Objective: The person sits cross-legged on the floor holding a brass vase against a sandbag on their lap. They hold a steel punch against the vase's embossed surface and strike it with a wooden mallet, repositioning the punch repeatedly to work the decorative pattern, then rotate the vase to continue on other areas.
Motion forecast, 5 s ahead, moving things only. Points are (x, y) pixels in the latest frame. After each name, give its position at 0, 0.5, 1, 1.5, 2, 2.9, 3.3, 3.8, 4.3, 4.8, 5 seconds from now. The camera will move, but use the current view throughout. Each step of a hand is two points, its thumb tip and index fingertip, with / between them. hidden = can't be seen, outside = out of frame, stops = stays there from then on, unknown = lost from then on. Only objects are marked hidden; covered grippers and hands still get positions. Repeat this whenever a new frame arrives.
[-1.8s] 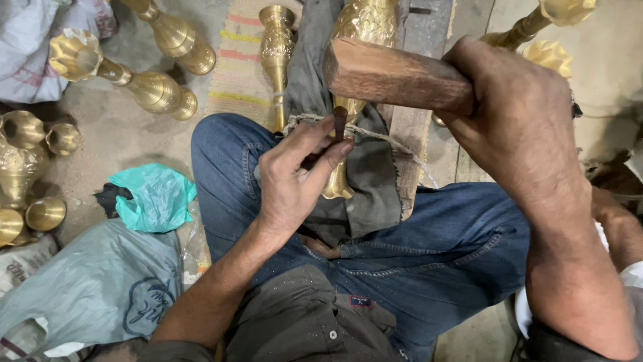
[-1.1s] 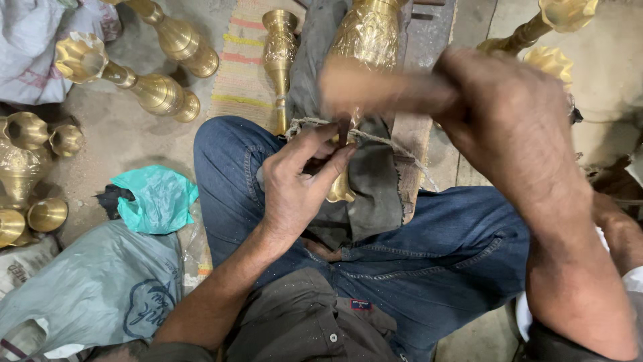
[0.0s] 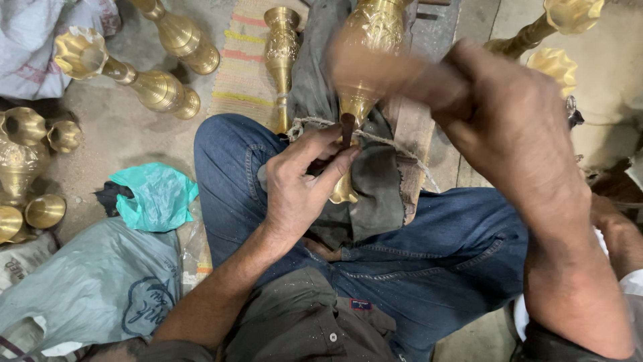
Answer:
wooden mallet: (410, 77) (415, 76) (407, 81) (453, 43) (431, 66) (444, 55) (436, 78) (448, 54) (409, 104) (411, 97) (405, 103)
left hand: (353, 157)/(343, 132) (353, 154)/(340, 133) (352, 154)/(342, 130) (352, 154)/(341, 126) (355, 154)/(345, 129) (358, 154)/(349, 126) (357, 154)/(350, 124) (358, 152)/(351, 126) (358, 152)/(352, 123) (359, 152)/(355, 123) (359, 153)/(356, 127)
right hand: (435, 106)/(454, 82) (434, 107)/(454, 82) (433, 106)/(447, 80) (435, 99)/(446, 72) (434, 116)/(444, 84) (442, 116)/(451, 93) (430, 113)/(451, 85) (429, 115)/(441, 99) (430, 117)/(452, 94) stops

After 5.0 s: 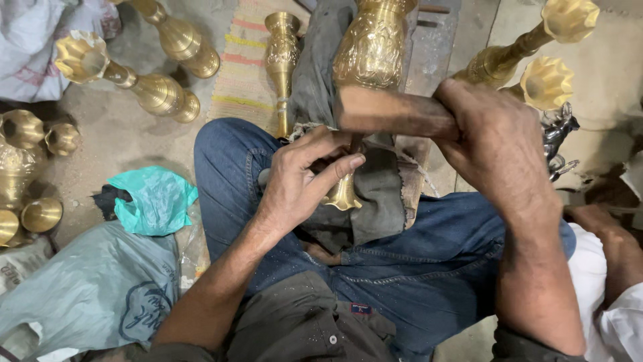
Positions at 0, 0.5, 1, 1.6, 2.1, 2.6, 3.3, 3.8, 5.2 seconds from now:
wooden mallet: (404, 114) (407, 106) (405, 103) (425, 110) (479, 77) (479, 88) (476, 99) (451, 122) (498, 108)
steel punch: (357, 143) (362, 140) (367, 142) (371, 144) (373, 145) (375, 147) (377, 147) (372, 149) (379, 151)
left hand: (359, 162)/(356, 137) (355, 161)/(353, 135) (363, 172)/(363, 137) (365, 174)/(360, 153) (367, 177)/(369, 147) (368, 177)/(373, 148) (370, 178)/(375, 155) (367, 180)/(372, 149) (373, 179)/(378, 150)
right hand: (433, 122)/(446, 105) (432, 122)/(447, 100) (420, 130)/(431, 99) (442, 138)/(458, 109) (452, 136)/(468, 127) (448, 146)/(464, 129) (451, 155)/(469, 141) (449, 142)/(470, 122) (460, 150)/(478, 131)

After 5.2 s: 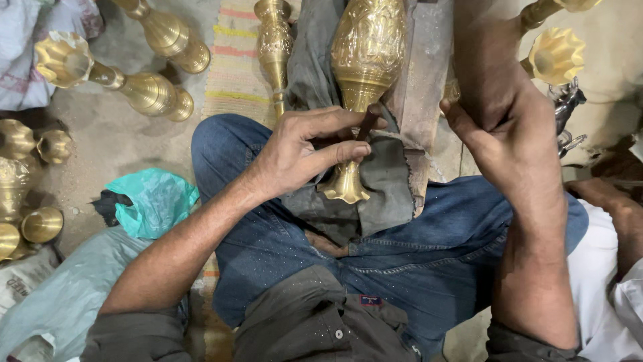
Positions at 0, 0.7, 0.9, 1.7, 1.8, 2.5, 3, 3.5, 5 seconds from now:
wooden mallet: (486, 68) (440, 90) (454, 88) (449, 20) (446, 17) (427, 69) (469, 49) (465, 55) (432, 92)
steel punch: (367, 124) (367, 125) (366, 125) (318, 114) (337, 115) (374, 117) (378, 120) (378, 119) (376, 124)
left hand: (362, 153)/(366, 123) (361, 156)/(364, 134) (361, 156)/(361, 135) (328, 143)/(330, 112) (347, 147)/(349, 111) (371, 149)/(367, 116) (375, 151)/(371, 116) (375, 152)/(374, 122) (373, 157)/(373, 125)
right hand: (450, 117)/(467, 95) (447, 125)/(467, 107) (449, 122)/(468, 103) (410, 42)/outside (413, 44)/outside (451, 97)/(466, 60) (452, 103)/(462, 89) (452, 100)/(460, 82) (443, 109)/(462, 101)

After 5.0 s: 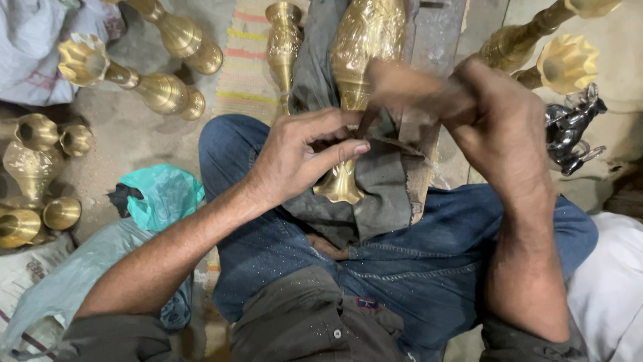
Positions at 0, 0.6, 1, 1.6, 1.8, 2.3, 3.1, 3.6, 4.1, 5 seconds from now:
wooden mallet: (424, 90) (437, 86) (481, 59) (445, 74) (440, 82) (429, 89) (394, 50) (426, 32) (423, 76) (430, 92)
steel punch: (367, 121) (366, 121) (364, 122) (363, 124) (361, 124) (359, 125) (324, 100) (349, 116) (387, 119) (386, 120)
left hand: (362, 152)/(364, 122) (361, 151)/(363, 122) (359, 151)/(362, 125) (356, 154)/(364, 128) (355, 153)/(363, 123) (354, 155)/(362, 127) (330, 128)/(338, 99) (346, 142)/(347, 111) (379, 148)/(379, 116) (380, 147)/(379, 115)
right hand: (436, 108)/(454, 100) (442, 105)/(455, 98) (448, 105)/(461, 88) (435, 108)/(461, 96) (433, 111)/(458, 91) (432, 110)/(456, 93) (388, 92)/(432, 21) (385, 84)/outside (429, 112)/(452, 65) (456, 106)/(458, 100)

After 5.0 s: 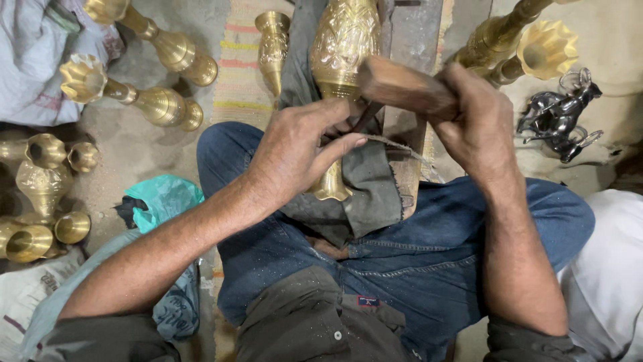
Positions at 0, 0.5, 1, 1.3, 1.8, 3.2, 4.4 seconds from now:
wooden mallet: (412, 88) (458, 68) (448, 64) (423, 87) (447, 63) (449, 61) (422, 87)
right hand: (438, 100)/(439, 94) (425, 100)/(443, 93) (427, 96)/(447, 77) (422, 109)/(442, 87) (440, 117)/(436, 103) (435, 101)/(453, 82) (434, 98)/(459, 77)

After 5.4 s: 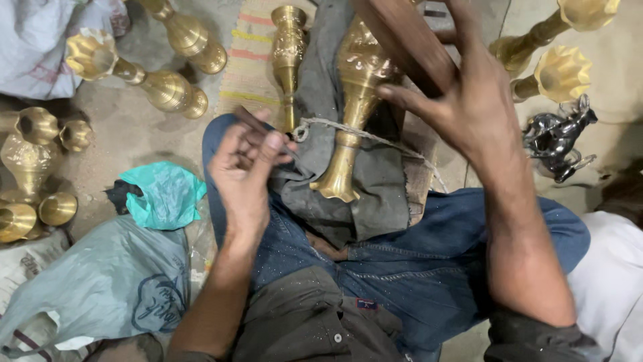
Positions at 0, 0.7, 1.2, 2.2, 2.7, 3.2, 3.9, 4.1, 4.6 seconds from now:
wooden mallet: (412, 42) (429, 34) (412, 81) (420, 79) (412, 68) (403, 96) (409, 82) (407, 86) (438, 50)
steel punch: (257, 124) (349, 130) (352, 131) (350, 125) (351, 123) (351, 126) (355, 119) stops
left hand: (278, 137)/(272, 121) (357, 151)/(347, 116) (357, 149)/(345, 124) (357, 148)/(345, 122) (356, 147)/(344, 117) (357, 147)/(348, 112) stops
right hand: (387, 98)/outside (402, 92)/(454, 5) (466, 92)/(472, 66) (442, 106)/(469, 88) (438, 108)/(461, 90) (440, 104)/(461, 85) (434, 105)/(458, 89) (435, 104)/(459, 86) (432, 108)/(453, 83)

